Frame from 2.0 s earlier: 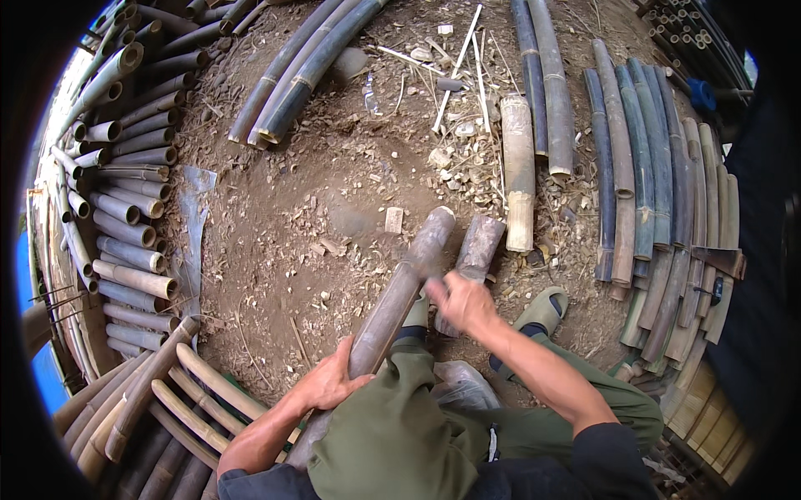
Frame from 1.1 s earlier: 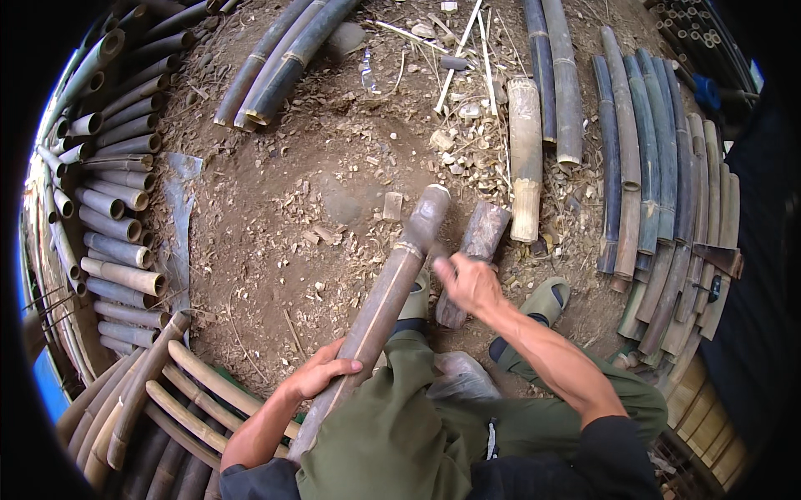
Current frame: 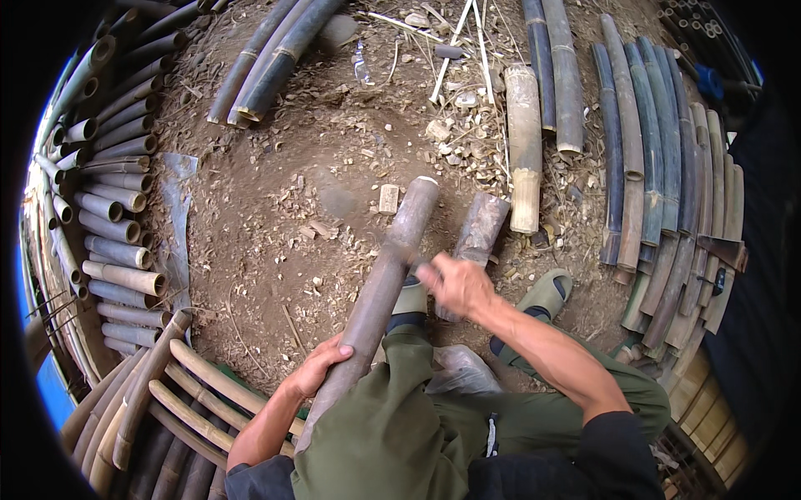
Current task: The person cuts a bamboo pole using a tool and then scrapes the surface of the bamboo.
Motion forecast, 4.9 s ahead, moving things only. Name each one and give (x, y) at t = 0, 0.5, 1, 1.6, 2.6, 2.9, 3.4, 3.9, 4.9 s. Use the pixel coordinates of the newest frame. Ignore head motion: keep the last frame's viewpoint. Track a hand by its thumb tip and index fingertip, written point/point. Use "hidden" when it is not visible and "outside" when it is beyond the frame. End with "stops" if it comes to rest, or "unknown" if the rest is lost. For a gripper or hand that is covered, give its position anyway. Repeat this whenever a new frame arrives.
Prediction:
machete: (403, 252) (421, 227) (418, 216) (387, 241) (406, 242) (406, 250) (383, 262) (359, 280) (362, 295)
left hand: (350, 346)/(364, 333) (370, 357)/(356, 324) (377, 361)/(350, 322) (347, 348)/(362, 340) (348, 338)/(364, 335) (346, 337)/(362, 336) (345, 333)/(361, 332) (338, 334)/(359, 344) (330, 330)/(361, 348)
right hand: (419, 276)/(440, 276) (428, 265)/(449, 268) (431, 263)/(455, 267) (409, 293)/(432, 287) (418, 266)/(439, 271) (418, 263)/(440, 271) (411, 276)/(432, 274) (407, 277)/(429, 275) (403, 303)/(424, 293)

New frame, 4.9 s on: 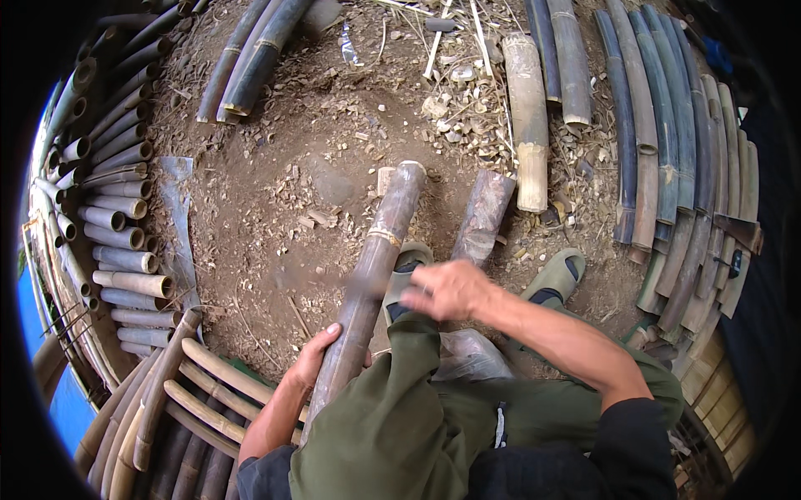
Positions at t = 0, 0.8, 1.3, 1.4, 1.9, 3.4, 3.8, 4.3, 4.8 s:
brown bamboo pole: (364, 297) (361, 293) (309, 253) (297, 235) (317, 220) (310, 235) (299, 244) (292, 251) (297, 251)
machete: (363, 285) (419, 167) (547, 158) (539, 155) (354, 221) (319, 256) (299, 397) (290, 398) (301, 398)
left hand: (332, 322)/(366, 339) (317, 340)/(357, 347) (303, 403)/(299, 347) (284, 333)/(307, 289) (297, 310)/(353, 311) (274, 327)/(345, 322) (281, 325)/(348, 324) (271, 332)/(341, 325) (271, 328)/(343, 319)
right hand: (405, 292)/(428, 280) (435, 208)/(449, 230) (553, 195)/(536, 215) (549, 198)/(530, 217) (433, 284)/(434, 247) (385, 321)/(391, 308) (381, 332)/(389, 326) (382, 339)/(386, 334) (378, 340)/(385, 331)

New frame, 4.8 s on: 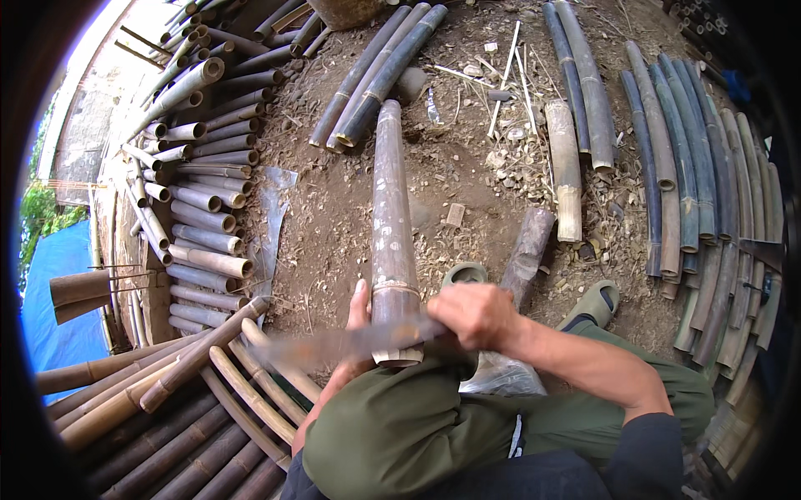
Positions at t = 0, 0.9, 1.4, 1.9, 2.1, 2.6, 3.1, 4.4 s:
brown bamboo pole: (393, 227) (392, 230) (390, 229) (386, 230) (395, 228) (397, 231) (387, 231) (377, 224)
machete: (363, 340) (371, 298) (367, 299) (356, 306) (394, 262) (394, 270) (388, 284) (345, 320)
left hand: (359, 277)/(414, 292) (350, 284)/(406, 300) (350, 288)/(402, 298) (346, 279)/(398, 293) (350, 282)/(401, 297) (353, 277)/(405, 296) (346, 287)/(392, 294) (332, 269)/(382, 277)
right hand: (440, 302)/(447, 294) (434, 310)/(435, 303) (431, 313)/(438, 304) (432, 313)/(436, 303) (433, 298)/(439, 293) (434, 302)/(441, 294) (429, 309)/(436, 302) (422, 287)/(427, 286)

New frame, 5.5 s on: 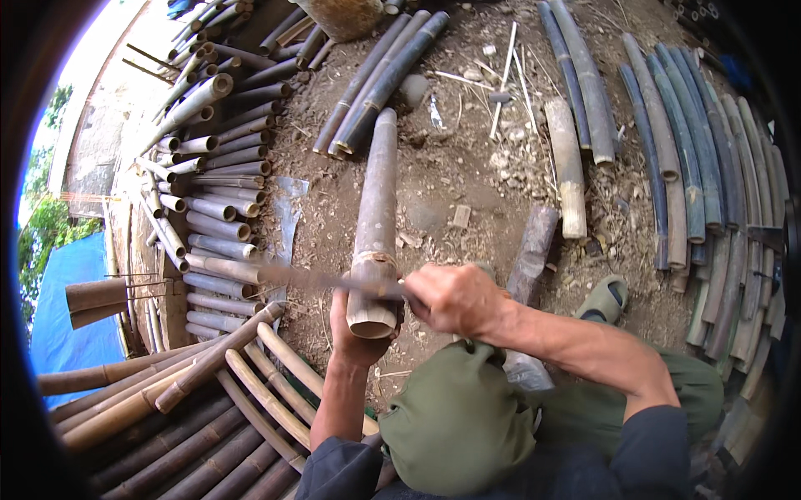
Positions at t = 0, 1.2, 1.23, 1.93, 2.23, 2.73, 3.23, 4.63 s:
brown bamboo pole: (377, 219) (411, 186) (415, 205) (431, 274) (431, 274) (438, 271) stops
machete: (340, 282) (574, 218) (570, 226) (528, 241) (521, 218) (525, 239) (531, 232) (550, 257)
left hand: (345, 273)/(383, 266) (458, 207)/(430, 170) (464, 222)/(435, 182) (489, 290)/(444, 235) (484, 298)/(438, 234) (491, 297)/(445, 232) (489, 295)/(439, 234) (488, 286)/(446, 229)
right hand: (412, 297)/(425, 293) (580, 282)/(589, 264) (576, 286)/(586, 270) (541, 298)/(554, 283) (539, 288)/(553, 271) (539, 293)/(549, 280) (539, 292)/(552, 278) (554, 293)/(565, 290)

